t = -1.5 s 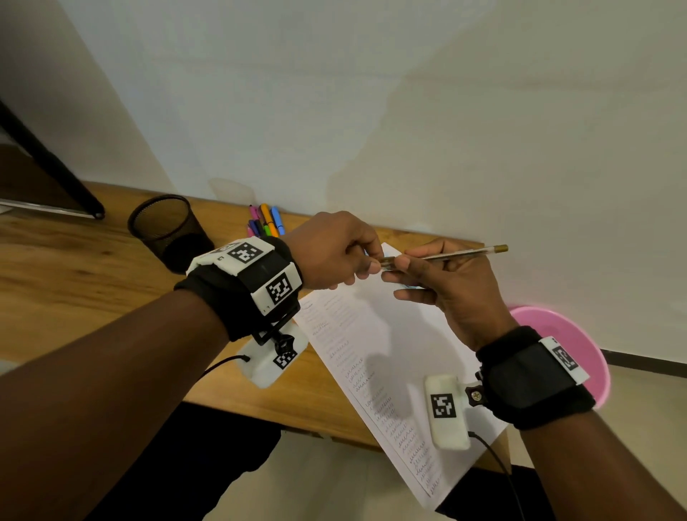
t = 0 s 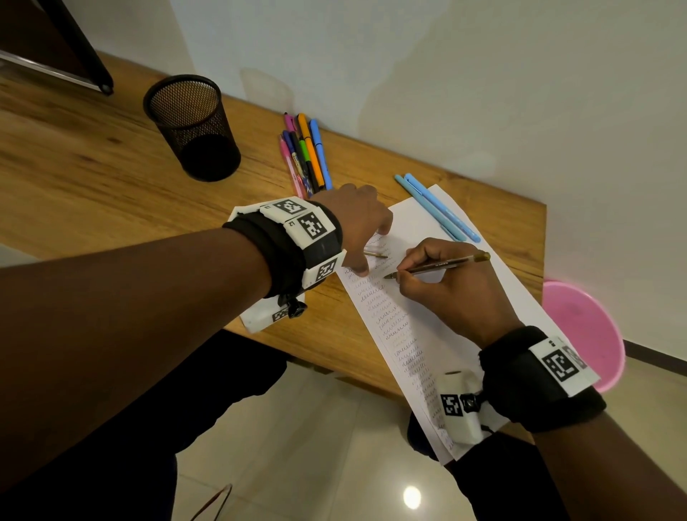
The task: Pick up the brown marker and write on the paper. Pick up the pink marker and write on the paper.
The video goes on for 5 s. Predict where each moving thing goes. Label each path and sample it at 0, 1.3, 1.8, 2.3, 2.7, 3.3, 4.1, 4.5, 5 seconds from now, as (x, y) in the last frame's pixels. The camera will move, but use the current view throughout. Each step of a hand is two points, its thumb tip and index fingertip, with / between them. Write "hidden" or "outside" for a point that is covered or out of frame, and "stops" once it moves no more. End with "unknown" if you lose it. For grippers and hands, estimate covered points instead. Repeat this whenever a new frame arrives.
clear pen with brown ends: (438, 265) (445, 259) (450, 256) (453, 254) (465, 245) (549, 188) (550, 205) (507, 178) (463, 196)
clear and brown pen cap: (375, 255) (375, 255) (375, 255) (375, 255) (377, 255) (415, 193) (465, 201) (439, 165) (431, 177)
left hand: (367, 273)/(381, 228) (367, 272)/(382, 226) (369, 271)/(382, 225) (368, 273)/(382, 226) (371, 263)/(375, 234) (411, 192)/(416, 180) (454, 203)/(461, 191) (417, 158)/(431, 129) (306, 169)/(303, 168)
right hand: (397, 270)/(400, 267) (404, 262)/(409, 258) (409, 259)/(411, 257) (413, 257)/(416, 256) (421, 251)/(420, 250) (503, 195)/(489, 188) (503, 197)/(491, 200) (536, 199)/(529, 198) (492, 222)/(486, 218)

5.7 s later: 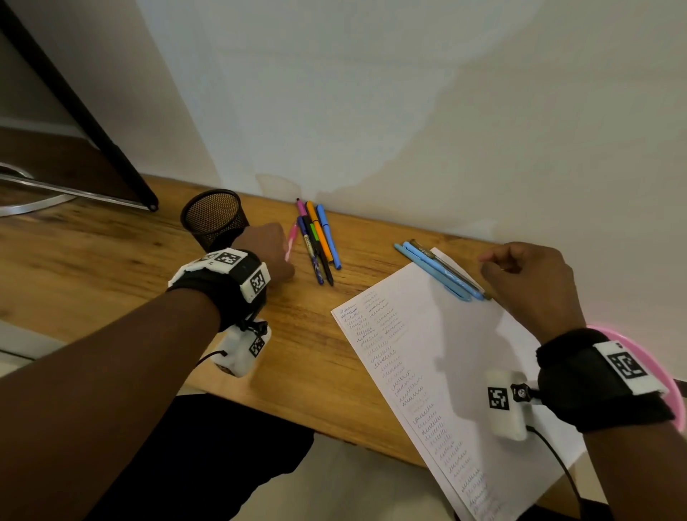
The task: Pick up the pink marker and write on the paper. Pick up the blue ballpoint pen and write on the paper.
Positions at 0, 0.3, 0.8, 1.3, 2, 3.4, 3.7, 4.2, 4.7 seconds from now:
pink pen: (291, 243) (303, 168) (455, 230) (473, 270) (444, 324) (442, 319) (463, 304) (641, 287) outside
left hand: (290, 269)/(283, 251) (292, 149)/(294, 151) (461, 197)/(464, 175) (489, 233)/(489, 199) (383, 352)/(402, 298) (381, 350)/(399, 297) (385, 342)/(398, 296) (460, 339)/(459, 305) (468, 337)/(467, 307)
right hand: (489, 263)/(481, 262) (458, 253)/(453, 247) (439, 258)/(424, 276) (449, 286)/(440, 303) (410, 337)/(415, 327) (412, 329)/(419, 323) (428, 312)/(428, 312) (597, 276)/(587, 312) outside

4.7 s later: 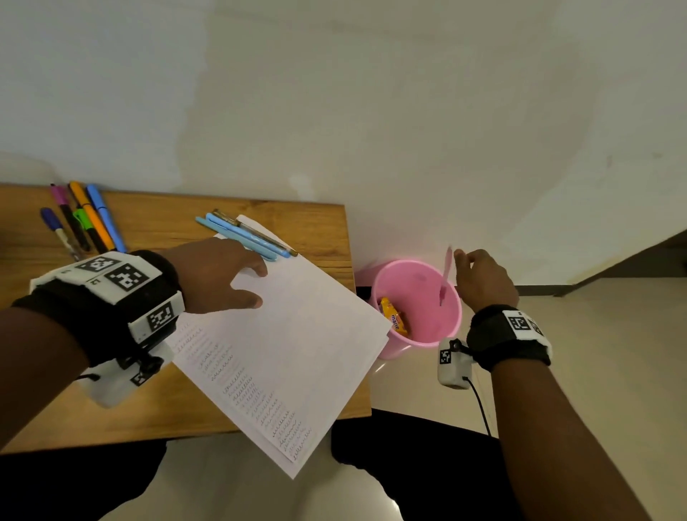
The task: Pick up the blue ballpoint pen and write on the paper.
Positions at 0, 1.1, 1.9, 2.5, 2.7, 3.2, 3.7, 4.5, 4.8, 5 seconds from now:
blue and cream ballpoint pen: (63, 236) (67, 244) (156, 214) (263, 225) (263, 240) (272, 232) (261, 268) (252, 297) stops
blue pen cap: (50, 219) (38, 219) (134, 231) (215, 242) (205, 258) (213, 253) (186, 281) (192, 302) stops
left hand: (266, 295)/(269, 266) outside (76, 207)/(90, 205) (209, 249)/(206, 246) (212, 270)/(204, 254) (203, 263)/(207, 257) (184, 287)/(183, 275) (180, 324)/(198, 264) stops
right hand: (460, 251)/(464, 266) (44, 256)/(74, 250) (152, 210)/(156, 225) (210, 247)/(212, 238) (208, 255)/(215, 243) (225, 242)/(231, 239) (221, 273)/(214, 279) (207, 316)/(214, 306) stops

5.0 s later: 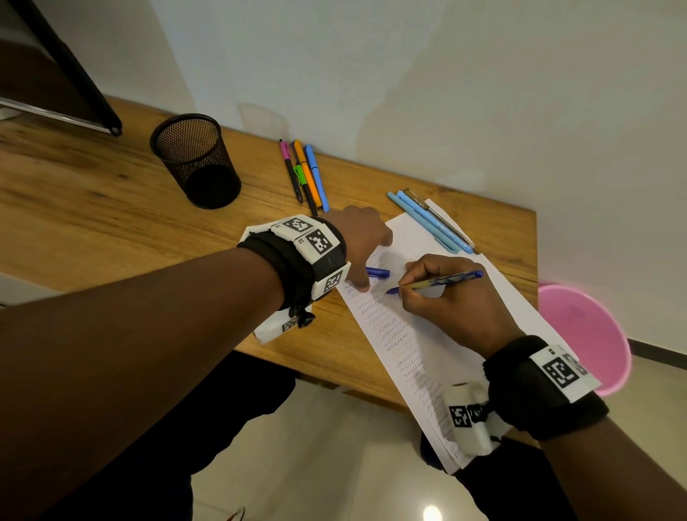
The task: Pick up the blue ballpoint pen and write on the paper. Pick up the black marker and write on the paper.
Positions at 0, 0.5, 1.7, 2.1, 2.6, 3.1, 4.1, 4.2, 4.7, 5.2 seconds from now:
blue and cream ballpoint pen: (435, 283) (438, 280) (446, 271) (449, 271) (482, 246) (490, 231) (449, 216) (423, 204) (418, 233) (415, 231)
blue pen cap: (377, 272) (377, 272) (377, 272) (377, 272) (387, 256) (405, 221) (408, 204) (386, 189) (391, 215) (390, 215)
left hand: (366, 289)/(385, 238) (368, 288)/(386, 237) (369, 288)/(386, 237) (369, 289)/(387, 238) (384, 258)/(382, 245) (403, 222)/(400, 213) (403, 206)/(406, 197) (371, 181)/(380, 167) (315, 206)/(291, 204) (300, 191)/(295, 181)
right hand: (401, 289)/(401, 283) (405, 285)/(408, 278) (413, 278)/(414, 273) (416, 275)/(417, 272) (445, 242)/(440, 236) (472, 218)/(462, 222) (470, 212)/(462, 216) (478, 220)/(474, 224) (460, 250)/(470, 256) (466, 244)/(476, 253)

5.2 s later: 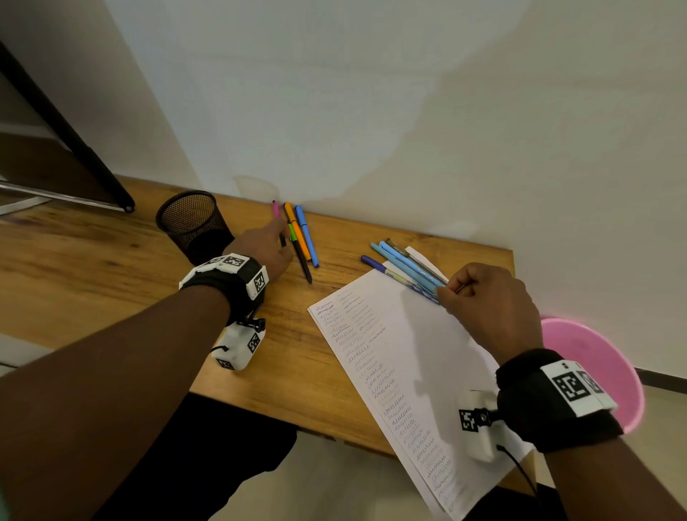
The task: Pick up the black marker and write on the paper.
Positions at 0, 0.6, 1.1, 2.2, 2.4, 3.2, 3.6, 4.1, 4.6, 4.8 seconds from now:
black pen with magenta top: (279, 222) (269, 240) (417, 205) (474, 288) (450, 289) (410, 331) (411, 332) (417, 328) (421, 322) (423, 322)
left hand: (289, 247)/(285, 238) (275, 244)/(258, 253) (356, 215)/(361, 216) (366, 329)/(375, 290) (359, 345)/(378, 292) (352, 351)/(372, 296) stops
right hand: (440, 288)/(450, 296) (437, 287)/(447, 296) (440, 240)/(419, 251) (472, 239)/(447, 251) (454, 260)/(414, 288) (387, 339)/(386, 331) (388, 338)/(386, 334) (392, 334)/(391, 328) (396, 329)/(396, 325) (398, 327)/(397, 325)

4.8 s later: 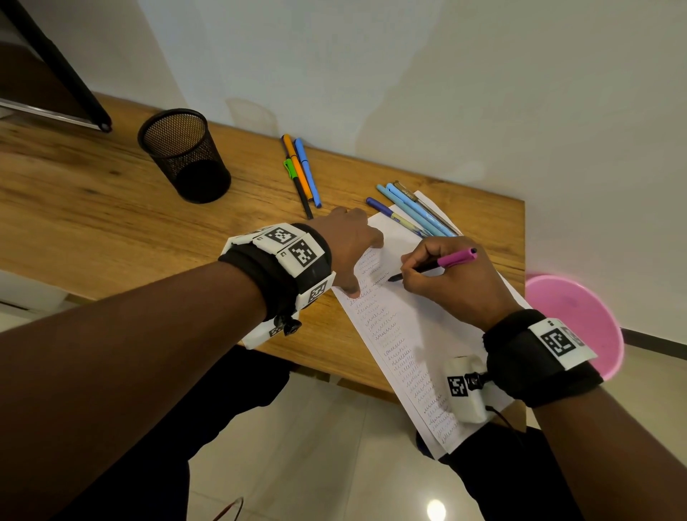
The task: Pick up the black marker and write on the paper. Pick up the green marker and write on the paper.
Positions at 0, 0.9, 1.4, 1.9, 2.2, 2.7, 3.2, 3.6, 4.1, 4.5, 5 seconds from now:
black pen with magenta top: (433, 265) (470, 222) (522, 204) (511, 220) (477, 225) (442, 213) (417, 230) (453, 244) stops
black pen with green top: (298, 188) (298, 188) (298, 188) (298, 188) (298, 188) (298, 188) (298, 188) (298, 190) (298, 192) (314, 140) (507, 186)
left hand: (354, 294)/(376, 238) (354, 295)/(376, 240) (356, 293)/(378, 240) (354, 293)/(378, 240) (354, 294)/(377, 240) (356, 293)/(378, 239) (356, 289)/(377, 241) (338, 204)/(318, 203) (313, 207)/(277, 207) (313, 174)/(290, 185) (458, 238)/(441, 232)
right hand: (403, 272)/(402, 269) (438, 220)/(427, 223) (561, 166)/(497, 183) (532, 167)/(486, 186) (472, 182)/(445, 197) (452, 204)/(449, 213) (424, 240)/(427, 239) (437, 231)/(440, 233) (466, 233)/(470, 238) (452, 227)/(457, 232) (504, 179)/(484, 166)

